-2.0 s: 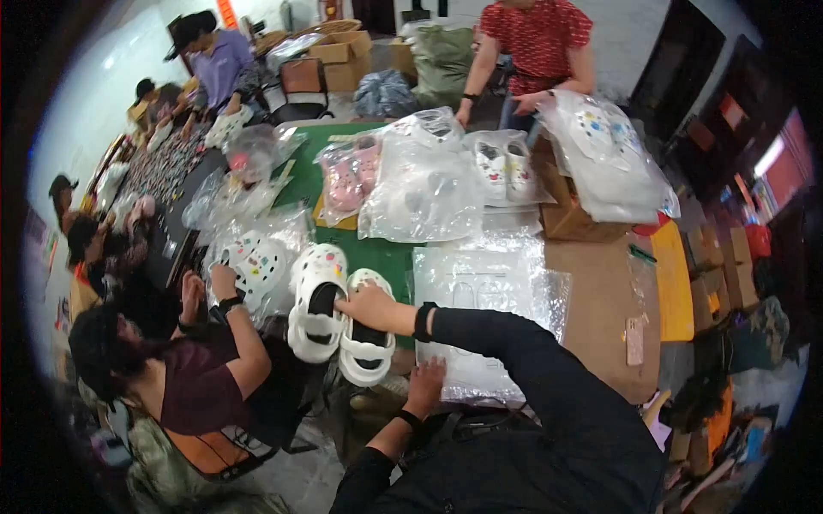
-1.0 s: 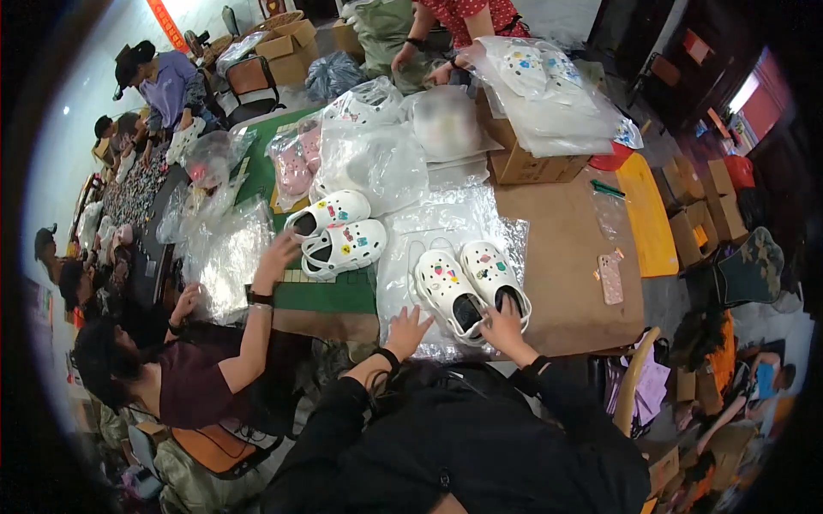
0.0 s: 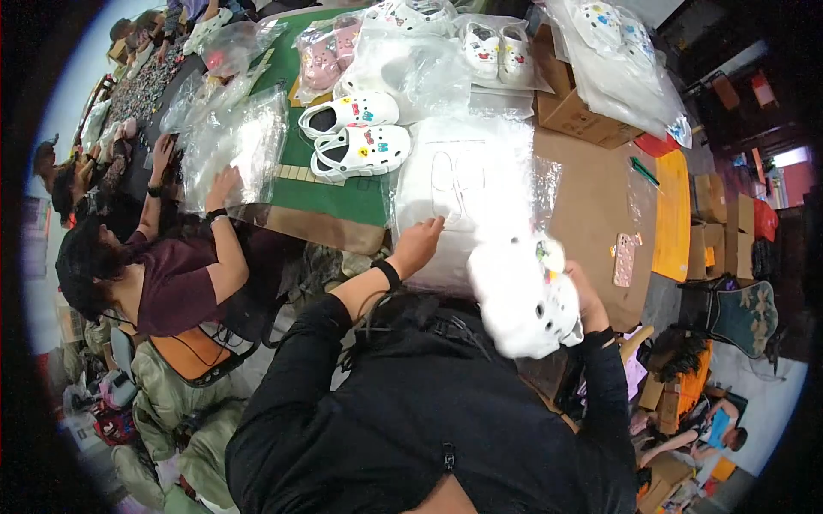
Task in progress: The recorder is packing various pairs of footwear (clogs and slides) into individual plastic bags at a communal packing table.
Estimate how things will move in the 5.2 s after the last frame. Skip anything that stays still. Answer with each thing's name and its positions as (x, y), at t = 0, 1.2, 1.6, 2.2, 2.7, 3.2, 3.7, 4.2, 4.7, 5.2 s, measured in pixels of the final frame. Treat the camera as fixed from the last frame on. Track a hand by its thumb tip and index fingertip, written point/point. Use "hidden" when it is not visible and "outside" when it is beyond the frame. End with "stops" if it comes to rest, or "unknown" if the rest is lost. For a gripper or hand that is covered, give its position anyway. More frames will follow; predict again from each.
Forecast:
pair of white clogs with small mixed charms: (525, 293) (524, 303) (505, 312) (485, 293) (501, 278) (506, 267) (504, 256) (520, 233) (518, 223) (517, 221)
frosted plastic bag with printed shoe outline: (460, 193) (462, 186) (462, 188) (467, 194) (469, 195) (475, 188) (483, 183) (500, 210) (498, 208) (499, 195)
left hand: (436, 234)/(440, 220) (427, 244)/(443, 228) (421, 250)/(438, 236) (434, 254)/(447, 227) (429, 247)/(436, 230) (442, 253)/(454, 238) (482, 249)/(495, 233) (542, 292)/(554, 281) (491, 258)/(483, 241) (476, 270)/(469, 270)
right hand: (539, 279)/(530, 269) (543, 300)/(529, 293) (521, 303)/(511, 299) (508, 289)/(501, 284) (519, 279)/(520, 274) (519, 272)/(523, 273) (501, 270)/(508, 271) (521, 247)/(529, 256) (534, 243)/(539, 250) (532, 239)/(531, 237)

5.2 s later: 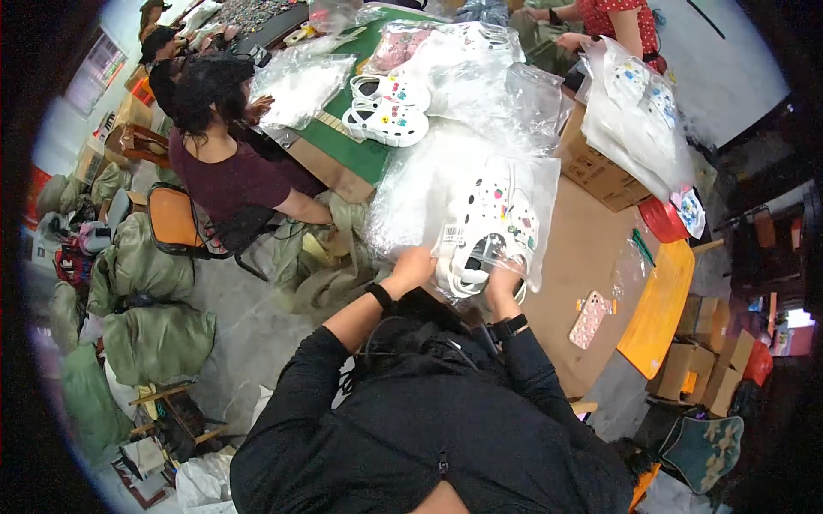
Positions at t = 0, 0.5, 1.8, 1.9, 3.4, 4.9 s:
pair of white clogs with small mixed charms: (491, 231) (492, 236) (477, 230) (478, 229) (461, 161) (478, 78)
frosted plastic bag with printed shoe outline: (486, 206) (486, 212) (477, 210) (478, 209) (464, 159) (497, 48)
left hand: (434, 258)/(430, 258) (445, 287)/(439, 282) (417, 259)/(424, 259) (419, 260)/(426, 258) (497, 163)/(509, 173) (435, 210)/(436, 201)
right hand: (498, 253)/(499, 254) (509, 239)/(506, 260) (477, 296)/(481, 258) (481, 294)/(483, 258) (533, 200)/(533, 188) outside/(536, 2)

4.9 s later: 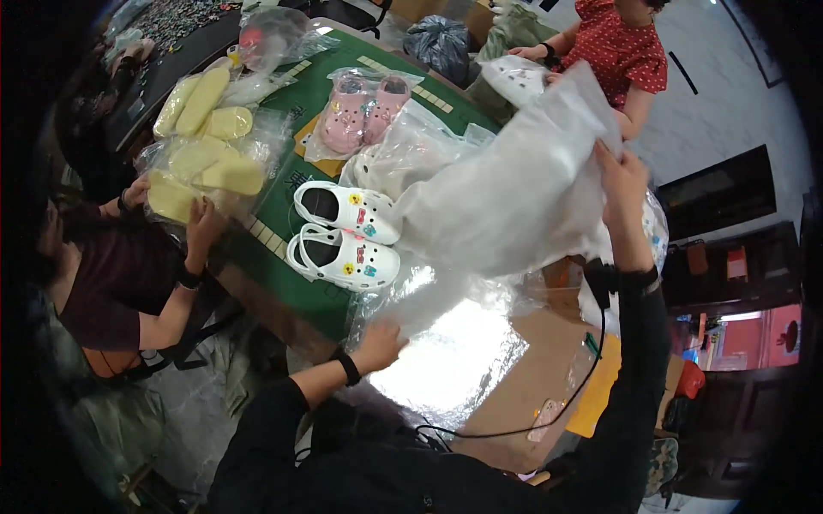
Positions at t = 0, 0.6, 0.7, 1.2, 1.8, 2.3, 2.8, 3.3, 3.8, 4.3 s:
pair of white clogs with small mixed charms: (476, 218) (442, 92) (439, 107) (444, 115) stops
frosted plastic bag with printed shoe outline: (512, 186) (445, 97) (441, 111) stops
pair of white clogs with yellow, red and blue charms: (345, 234) (345, 234) (345, 234) (345, 229) (367, 243) (367, 243) (367, 243) (367, 243) (367, 243) hidden
plain frosted white plastic bag: (431, 161) (431, 161) (431, 161) (432, 193) (466, 224) (386, 312) (346, 341) (337, 305) (422, 356) (375, 344)
crinkled clear plastic bag: hidden hidden hidden (494, 311) (494, 311) (494, 311) (478, 325) (545, 374) (575, 428) (518, 379)
left hand: (404, 353)/(403, 338) (402, 356)/(407, 347) (401, 356)/(409, 347) (394, 287)/(403, 261) (378, 274)/(374, 243) (366, 288)/(389, 282) (299, 340)/(319, 323) (288, 343)/(302, 311) (380, 355)/(397, 333) (319, 353)/(332, 331)
right hand: (598, 141)/(595, 147) (474, 126)/(478, 127) (464, 145)/(468, 144) (466, 189)/(480, 186) (455, 255)/(461, 259) (411, 387)/(400, 381) (445, 373)/(467, 357) (553, 404)/(558, 397) (579, 424)/(566, 424) (518, 334)/(511, 332)

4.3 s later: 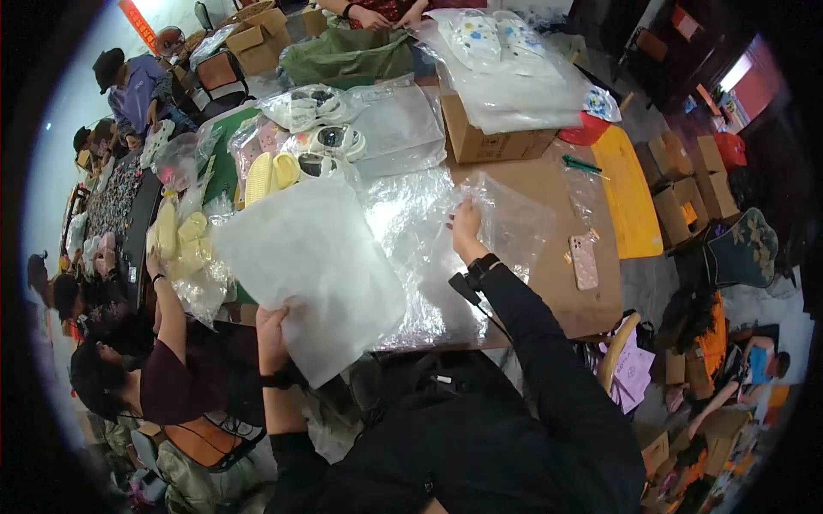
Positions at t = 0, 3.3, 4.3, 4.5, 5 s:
pair of white clogs with yellow, red and blue charms: hidden (280, 199) (438, 247) (434, 249) (495, 356)
plain frosted white plastic bag: (315, 272) (386, 264) (386, 264) (386, 264) (406, 265)
crinkled clear plastic bag: (489, 231) (526, 218) stops
left hand: (289, 307)/(289, 286) (272, 199)/(275, 184) (412, 341)/(422, 326) (411, 337)/(411, 316) (403, 321)/(401, 322)
right hand: (462, 196)/(461, 201) (663, 473)/(685, 478) (423, 264)/(423, 249) (444, 245)/(441, 235) (515, 341)/(501, 336)

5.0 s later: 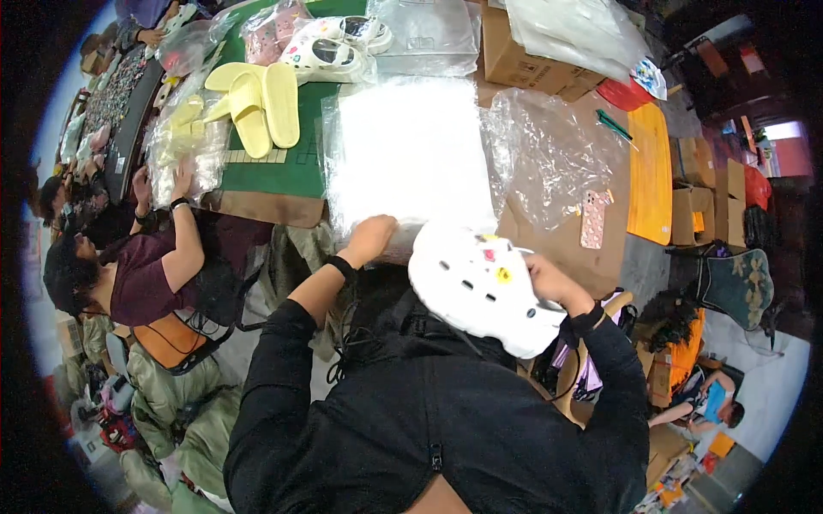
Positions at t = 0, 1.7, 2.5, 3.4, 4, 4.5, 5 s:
pair of white clogs with yellow, red and blue charms: (486, 289) (455, 235) (496, 217) (465, 264) (455, 259) (455, 255) (472, 244)
plain frosted white plastic bag: (414, 161) (393, 145) (308, 132) (403, 148) (396, 142) stops
left hand: (394, 229)/(392, 229) (386, 180)/(385, 176) (290, 187)/(293, 174) (395, 205)/(406, 180) (407, 191)/(410, 163) (403, 192)/(418, 176) (408, 176)/(424, 152)
right hand: (510, 278)/(496, 269) (478, 236)/(470, 232) (527, 234)/(520, 219) (495, 265)/(480, 256) (488, 265)/(475, 254) (474, 254)/(466, 248) (489, 253)/(481, 248)

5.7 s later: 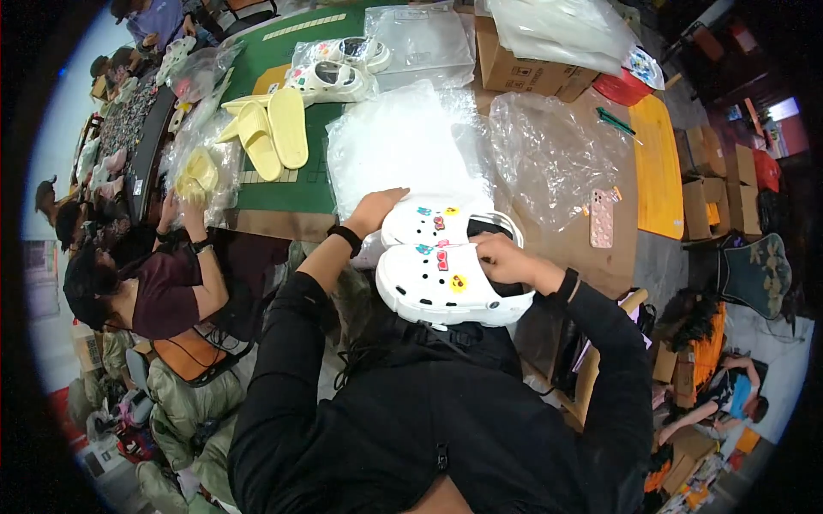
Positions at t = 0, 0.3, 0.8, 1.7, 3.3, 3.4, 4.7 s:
pair of white clogs with yellow, red and blue charms: (450, 260) (452, 252) (472, 225) (468, 223) (449, 180) (451, 179) (407, 174)
plain frosted white plastic bag: (399, 152) (397, 152) (402, 149) (398, 158) (419, 111) (427, 105) (417, 135)
left hand: (398, 206)/(407, 187) (395, 202)/(404, 181) (408, 212)/(419, 181) (430, 221)/(453, 196) (416, 219)/(428, 192) (401, 210)/(406, 183) (363, 188)/(373, 174)
right hand: (475, 261)/(466, 258) (469, 252)/(461, 248) (476, 244)/(472, 237) (466, 251)/(464, 244) (453, 205)/(453, 196) (458, 202)/(458, 191) (449, 216)/(462, 190)

